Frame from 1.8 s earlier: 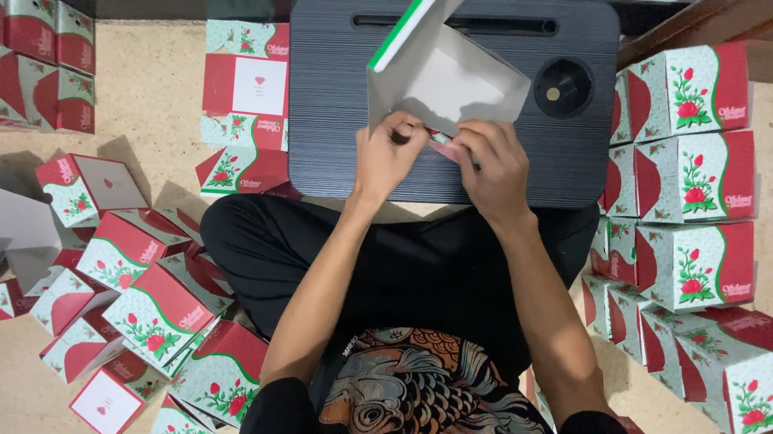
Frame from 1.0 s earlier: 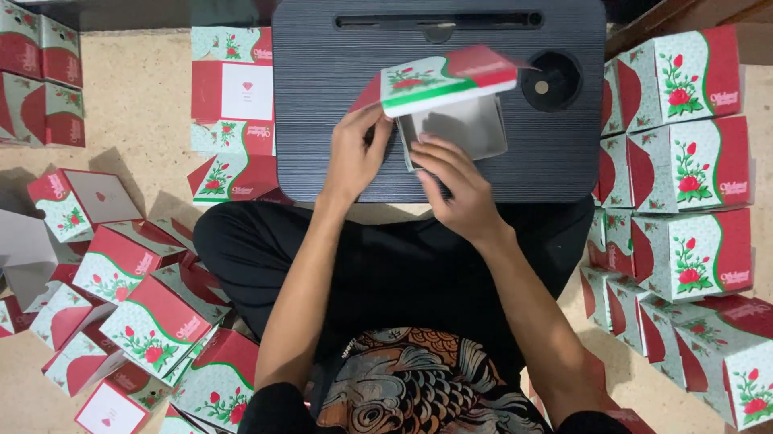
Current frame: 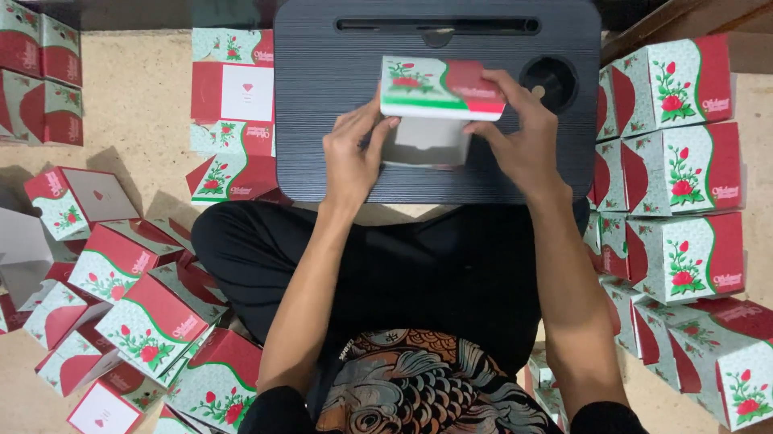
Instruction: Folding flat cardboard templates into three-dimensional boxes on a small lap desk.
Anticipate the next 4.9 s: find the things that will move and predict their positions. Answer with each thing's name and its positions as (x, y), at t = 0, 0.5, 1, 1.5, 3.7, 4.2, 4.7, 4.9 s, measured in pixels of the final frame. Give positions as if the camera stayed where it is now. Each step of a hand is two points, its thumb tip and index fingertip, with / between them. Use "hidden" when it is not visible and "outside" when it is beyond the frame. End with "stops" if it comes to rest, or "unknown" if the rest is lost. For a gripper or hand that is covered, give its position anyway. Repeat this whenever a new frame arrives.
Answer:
left hand: (391, 121)/(382, 90) (373, 131)/(372, 101) (393, 154)/(385, 112) (389, 155)/(392, 144) unknown
right hand: (465, 126)/(487, 71) (450, 133)/(465, 90) (454, 161)/(460, 114) (458, 153)/(461, 129) (454, 156)/(441, 154) (455, 156)/(442, 154) (455, 158)/(442, 154) (462, 154)/(448, 153)

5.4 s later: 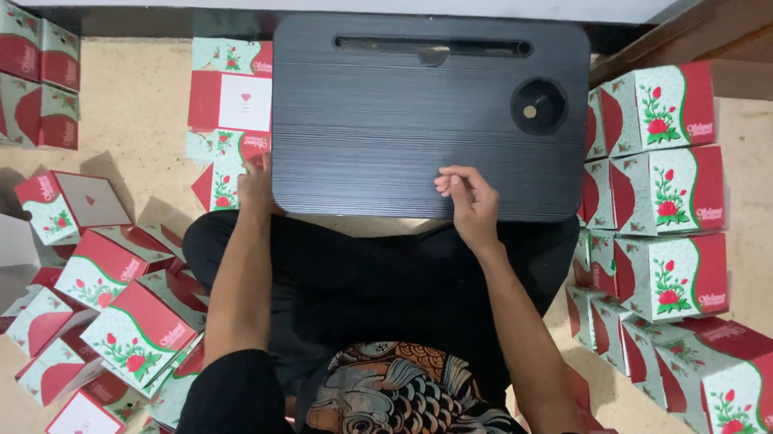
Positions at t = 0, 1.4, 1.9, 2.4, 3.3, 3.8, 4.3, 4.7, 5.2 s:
rose-print box template with white inside: (237, 121) (130, 101) (269, 164) (412, 159) (427, 176) (431, 171) (431, 166) (419, 172) (420, 173)
left hand: (275, 178)/(271, 148) (57, 85)/(99, 52) unknown
right hand: (453, 174)/(440, 172) (455, 179)/(443, 175) (496, 210)/(468, 173) (460, 267)/(455, 259) (467, 96)/(479, 77) (456, 117)/(451, 87) (462, 132)/(484, 95) (461, 107)/(502, 71) (448, 122)/(433, 96)

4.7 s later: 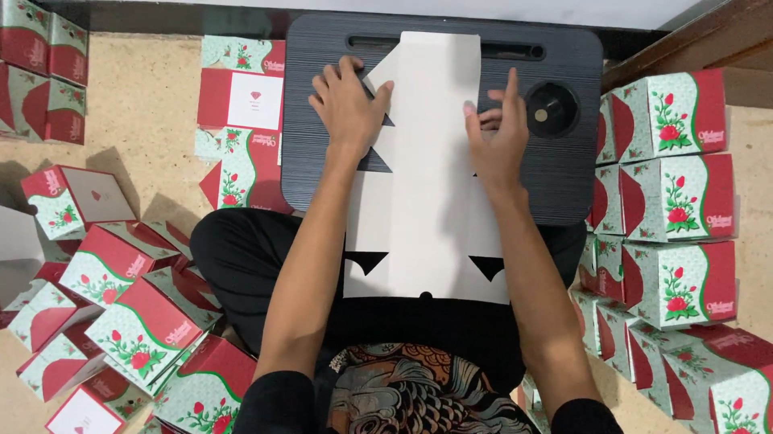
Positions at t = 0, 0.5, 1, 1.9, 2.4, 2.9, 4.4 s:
rose-print box template with white inside: (431, 169) (434, 169) (431, 163) (428, 166) (405, 184) (403, 192) (424, 167)
left hand: (388, 85)/(361, 68) (392, 66)/(373, 67) (390, 89)/(401, 58) (407, 73)/(393, 35) (402, 81)/(402, 46) (410, 85)/(409, 79) (415, 123)/(429, 86)
right hand: (474, 105)/(518, 69) (460, 119)/(446, 93) (424, 127)/(407, 99) (460, 47)/(468, 9) (443, 68)/(439, 66) (460, 107)/(439, 90) (434, 136)/(424, 101)

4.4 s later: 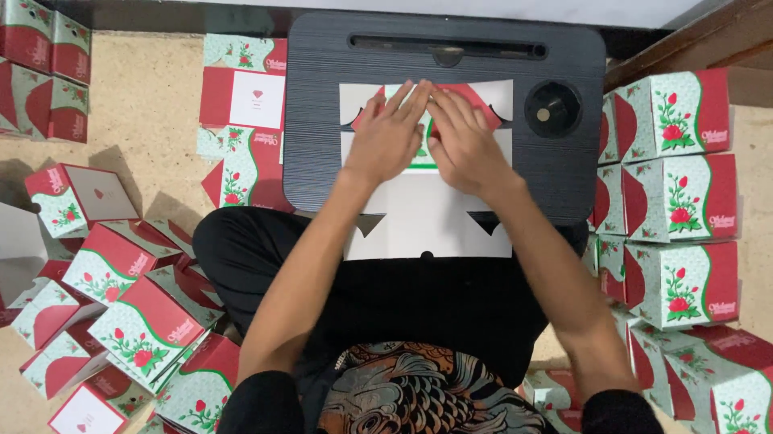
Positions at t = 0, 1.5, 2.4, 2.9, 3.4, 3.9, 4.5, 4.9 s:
rose-print box template with white inside: (426, 171) (437, 141) (438, 143) (441, 139) (441, 137) (433, 139) (429, 132) (435, 129)
left hand: (417, 127)/(431, 90) (364, 76)/(311, 81) (351, 181)/(338, 212) (430, 194)/(435, 174) (451, 222)/(432, 143) (359, 211)/(317, 185) (420, 259)/(417, 224) (414, 244)/(420, 221)
right hand: (436, 140)/(426, 105) (437, 148)/(451, 110) (521, 169)/(540, 175) (445, 204)/(445, 176) (492, 199)/(491, 170) (492, 257)/(514, 237) (418, 252)/(425, 223) (433, 243)/(427, 216)

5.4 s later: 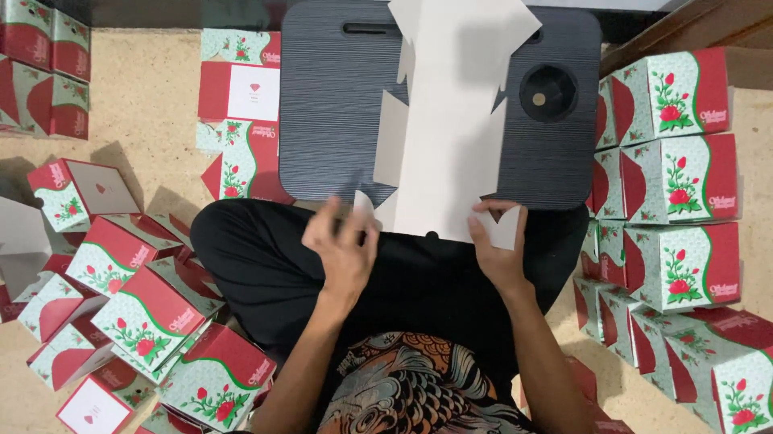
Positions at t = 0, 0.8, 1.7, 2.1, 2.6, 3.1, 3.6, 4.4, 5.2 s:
rose-print box template with white inside: (449, 123) (457, 108) (461, 104) (456, 105) (457, 123) (460, 129) (468, 110) (468, 93) (463, 95)
left hand: (378, 216)/(365, 205) (426, 174)/(425, 170) (423, 174)/(426, 117) (404, 191)/(444, 124) (446, 200)/(444, 194) (397, 241)/(399, 192) (417, 148)/(415, 151) (428, 140)/(426, 140) (421, 141)/(419, 141)
right hand: (468, 219)/(488, 201) (446, 221)/(472, 180) (437, 210)/(439, 173) (529, 197)/(525, 169) (493, 196)/(493, 194) (417, 199)/(422, 192) (510, 168)/(514, 152) (461, 130)/(447, 123) (443, 143)/(443, 144)

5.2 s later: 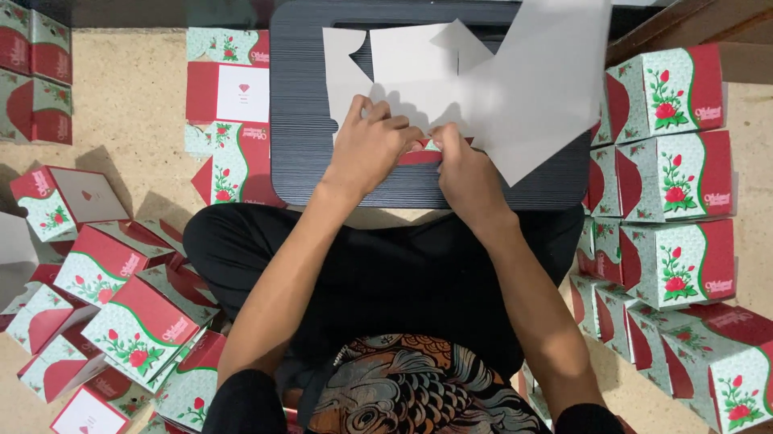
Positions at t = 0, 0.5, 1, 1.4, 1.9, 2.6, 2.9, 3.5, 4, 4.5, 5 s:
rose-print box template with white inside: (459, 96) (456, 85) (446, 90) (447, 90) (439, 88) (434, 116) (441, 112) (399, 111) (404, 111) (419, 92) (421, 94)
left hand: (417, 144)/(414, 143) (410, 141)/(406, 130) (362, 150)/(358, 150) (413, 151)/(415, 147) (392, 158)/(385, 130) (451, 200)/(465, 183) (416, 182)/(422, 180) (436, 164)/(425, 167) (407, 194)/(389, 197) (401, 155)/(416, 140) (410, 148)/(416, 134)
right hand: (440, 146)/(439, 148) (442, 150)/(432, 126) (447, 139)/(429, 130) (439, 153)/(416, 143) (452, 154)/(432, 148) (444, 233)/(449, 210) (475, 219)/(467, 186) (491, 182)/(472, 166) (485, 149)/(474, 152) (461, 148)/(464, 146) (448, 152)/(460, 151)

